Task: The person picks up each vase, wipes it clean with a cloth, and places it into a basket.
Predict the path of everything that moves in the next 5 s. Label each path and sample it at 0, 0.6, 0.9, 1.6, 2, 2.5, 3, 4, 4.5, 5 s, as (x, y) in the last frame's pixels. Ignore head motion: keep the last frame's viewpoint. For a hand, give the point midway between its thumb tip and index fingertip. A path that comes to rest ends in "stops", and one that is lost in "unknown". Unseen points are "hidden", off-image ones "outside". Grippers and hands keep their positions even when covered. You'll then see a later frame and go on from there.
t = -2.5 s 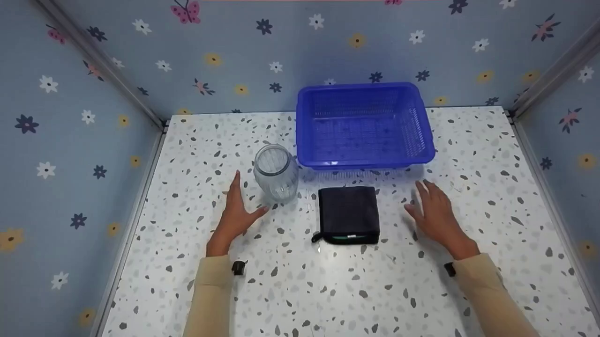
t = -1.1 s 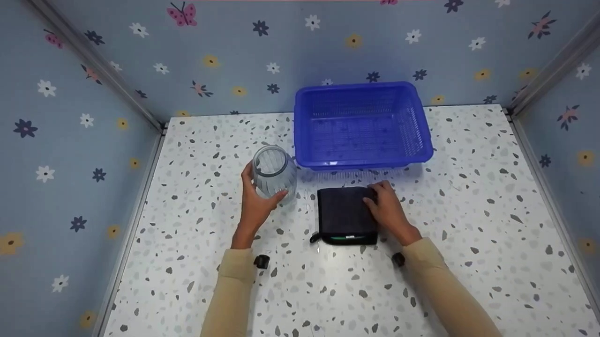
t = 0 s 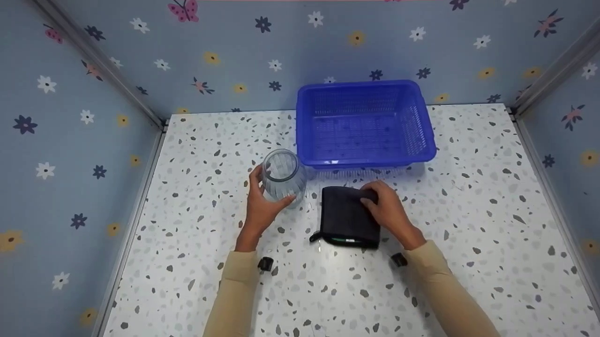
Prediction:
clear ribbed glass vase: (283, 177) (293, 182) (299, 184) (311, 190) (315, 193) (320, 192) (326, 193) stops
dark folded cloth: (350, 217) (352, 205) (345, 204) (337, 195) (342, 191) (345, 189) (351, 190) (353, 191) stops
left hand: (273, 175) (282, 180) (287, 182) (300, 188) (305, 189) (309, 190) (316, 191) (318, 184) stops
right hand: (355, 189) (359, 187) (352, 183) (339, 167) (339, 162) (340, 175) (346, 182) stops

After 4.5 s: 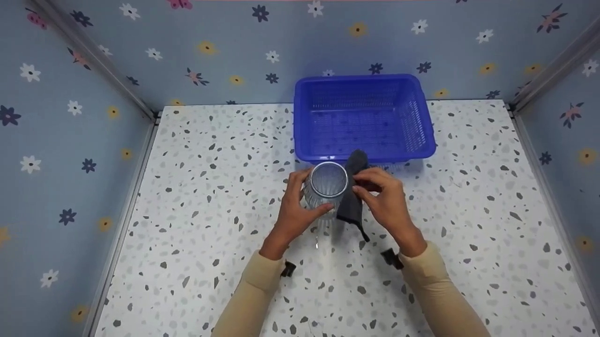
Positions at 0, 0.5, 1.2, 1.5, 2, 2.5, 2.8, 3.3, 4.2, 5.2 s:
dark folded cloth: (352, 188) (354, 189) (354, 191) (354, 195) (353, 201) (354, 207) (354, 207) (353, 197) (352, 191) (353, 204)
right hand: (345, 179) (346, 178) (347, 181) (348, 183) (348, 190) (344, 197) (343, 198) (349, 187) (344, 180) (346, 193)

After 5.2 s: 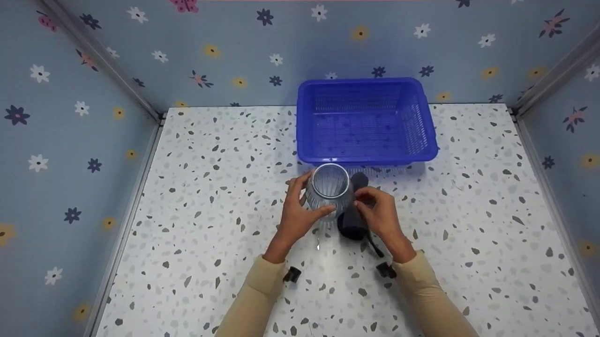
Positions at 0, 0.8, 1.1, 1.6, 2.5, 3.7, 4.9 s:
dark folded cloth: (354, 206) (354, 209) (355, 200) (354, 193) (354, 199) (354, 202) (355, 194)
right hand: (347, 194) (345, 198) (349, 190) (346, 180) (349, 187) (349, 191) (348, 183)

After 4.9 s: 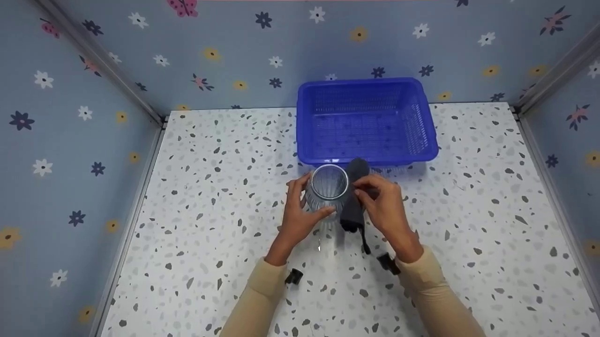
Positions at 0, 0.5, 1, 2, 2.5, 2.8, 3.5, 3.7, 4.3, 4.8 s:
dark folded cloth: (354, 195) (356, 211) (355, 208) (353, 193) (354, 195) (354, 200) (356, 211) (355, 211) (354, 196) (354, 191)
right hand: (347, 183) (344, 200) (344, 196) (344, 181) (347, 183) (349, 188) (343, 201) (343, 201) (349, 186) (347, 182)

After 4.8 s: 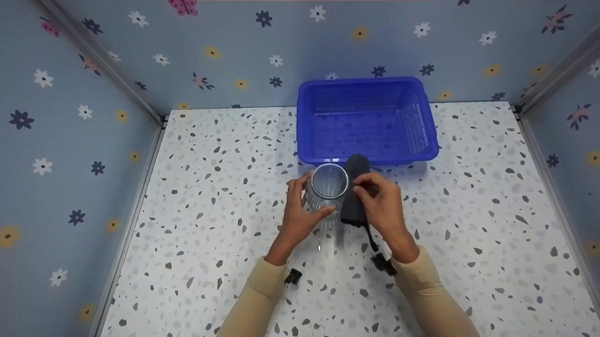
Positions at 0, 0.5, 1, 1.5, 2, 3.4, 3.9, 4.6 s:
dark folded cloth: (354, 191) (354, 193) (353, 196) (351, 193) (352, 193) (353, 208) (353, 193) (351, 194)
right hand: (347, 181) (348, 184) (346, 187) (343, 183) (343, 183) (341, 199) (344, 183) (344, 184)

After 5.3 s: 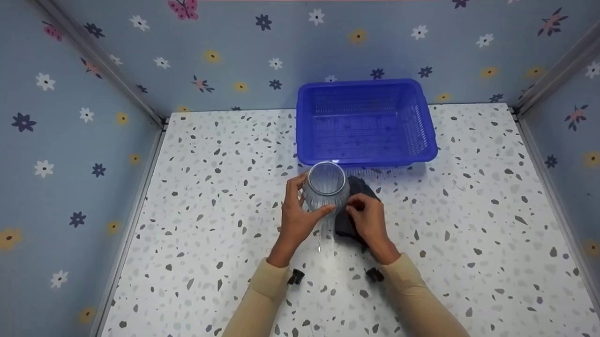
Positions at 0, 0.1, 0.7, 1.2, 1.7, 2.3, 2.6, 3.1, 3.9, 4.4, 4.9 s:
dark folded cloth: (352, 210) (352, 210) (353, 196) (351, 193) (351, 196) (352, 209) (351, 210) (352, 195) (352, 193) (352, 205) (352, 209)
right hand: (341, 200) (341, 200) (346, 188) (342, 181) (345, 186) (340, 200) (340, 201) (346, 186) (344, 184) (342, 197) (339, 201)

